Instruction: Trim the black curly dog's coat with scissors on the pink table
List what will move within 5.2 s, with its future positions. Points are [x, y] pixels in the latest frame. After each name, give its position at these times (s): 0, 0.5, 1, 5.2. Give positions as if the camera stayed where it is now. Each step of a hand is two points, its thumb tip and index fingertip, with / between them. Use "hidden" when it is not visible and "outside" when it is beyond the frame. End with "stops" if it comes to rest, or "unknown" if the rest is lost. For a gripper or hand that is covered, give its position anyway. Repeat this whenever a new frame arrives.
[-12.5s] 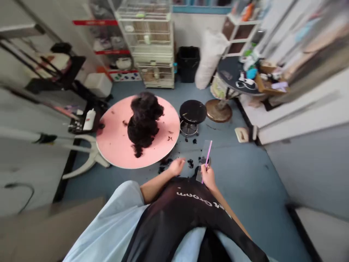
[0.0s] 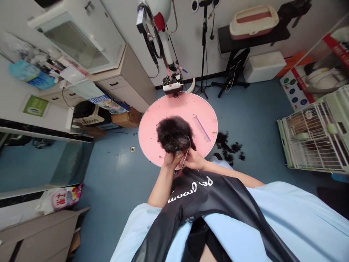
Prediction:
purple grooming comb: [201, 128] [199, 127] [201, 121] [217, 158]
curved silver scissors: [187, 154] [194, 139] [200, 127] [204, 155]
black curly dog: hidden [177, 138] [175, 130] hidden
right hand: [183, 161]/[182, 153] [198, 140]/[200, 140] [206, 137]/[204, 137] [193, 156]/[191, 155]

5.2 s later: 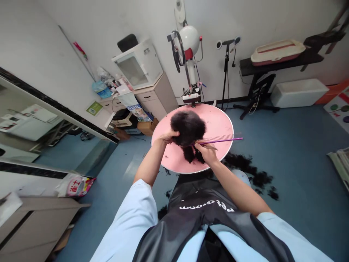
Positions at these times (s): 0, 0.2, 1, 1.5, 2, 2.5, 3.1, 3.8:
purple grooming comb: [221, 140] [222, 153] [225, 149] [215, 141] stops
curved silver scissors: [209, 147] [218, 161] [227, 147] [218, 159] [208, 150] [208, 153] [212, 153] [204, 156]
black curly dog: hidden [191, 133] [192, 133] [182, 131] [178, 133] [180, 134] [182, 135] [184, 136]
right hand: [197, 145]/[195, 145] [197, 151]/[196, 152] [215, 150]/[217, 153] [229, 175]/[214, 165] [223, 164]/[206, 157] [222, 167]/[208, 160] [226, 169]/[213, 161] [216, 173]/[206, 164]

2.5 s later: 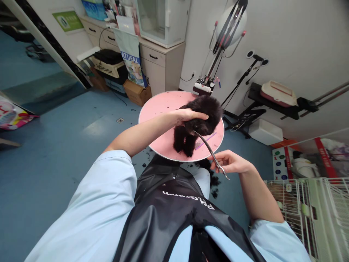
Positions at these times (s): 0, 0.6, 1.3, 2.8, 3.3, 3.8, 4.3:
curved silver scissors: [212, 153] [218, 155] [208, 154] [199, 152] [203, 153] [201, 154] [212, 158]
black curly dog: [195, 122] [196, 124] [196, 126] [211, 134] stops
left hand: [211, 118]/[207, 117] [214, 121]/[209, 121] [218, 126]/[212, 124] [220, 133]/[214, 132] [222, 136]/[215, 133] stops
right hand: [222, 172]/[207, 159] [229, 176]/[213, 162] [216, 175]/[204, 162] [183, 152]/[190, 149] [186, 155]/[192, 153] [187, 156]/[192, 154] [202, 159]/[200, 155]

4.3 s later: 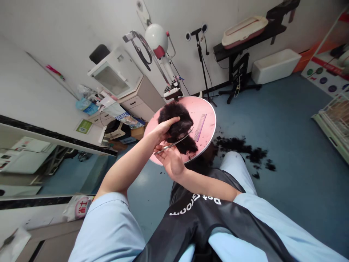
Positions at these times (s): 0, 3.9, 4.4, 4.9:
curved silver scissors: [176, 143] [200, 160] [182, 135] [173, 133]
black curly dog: [176, 125] [166, 125] stops
left hand: [180, 119]/[180, 121] [172, 124]/[171, 122] [172, 120]/[170, 114] [170, 120]/[169, 112]
right hand: [162, 150]/[167, 147] [204, 178]/[202, 172] [193, 138]/[195, 139] [180, 136]/[185, 136]

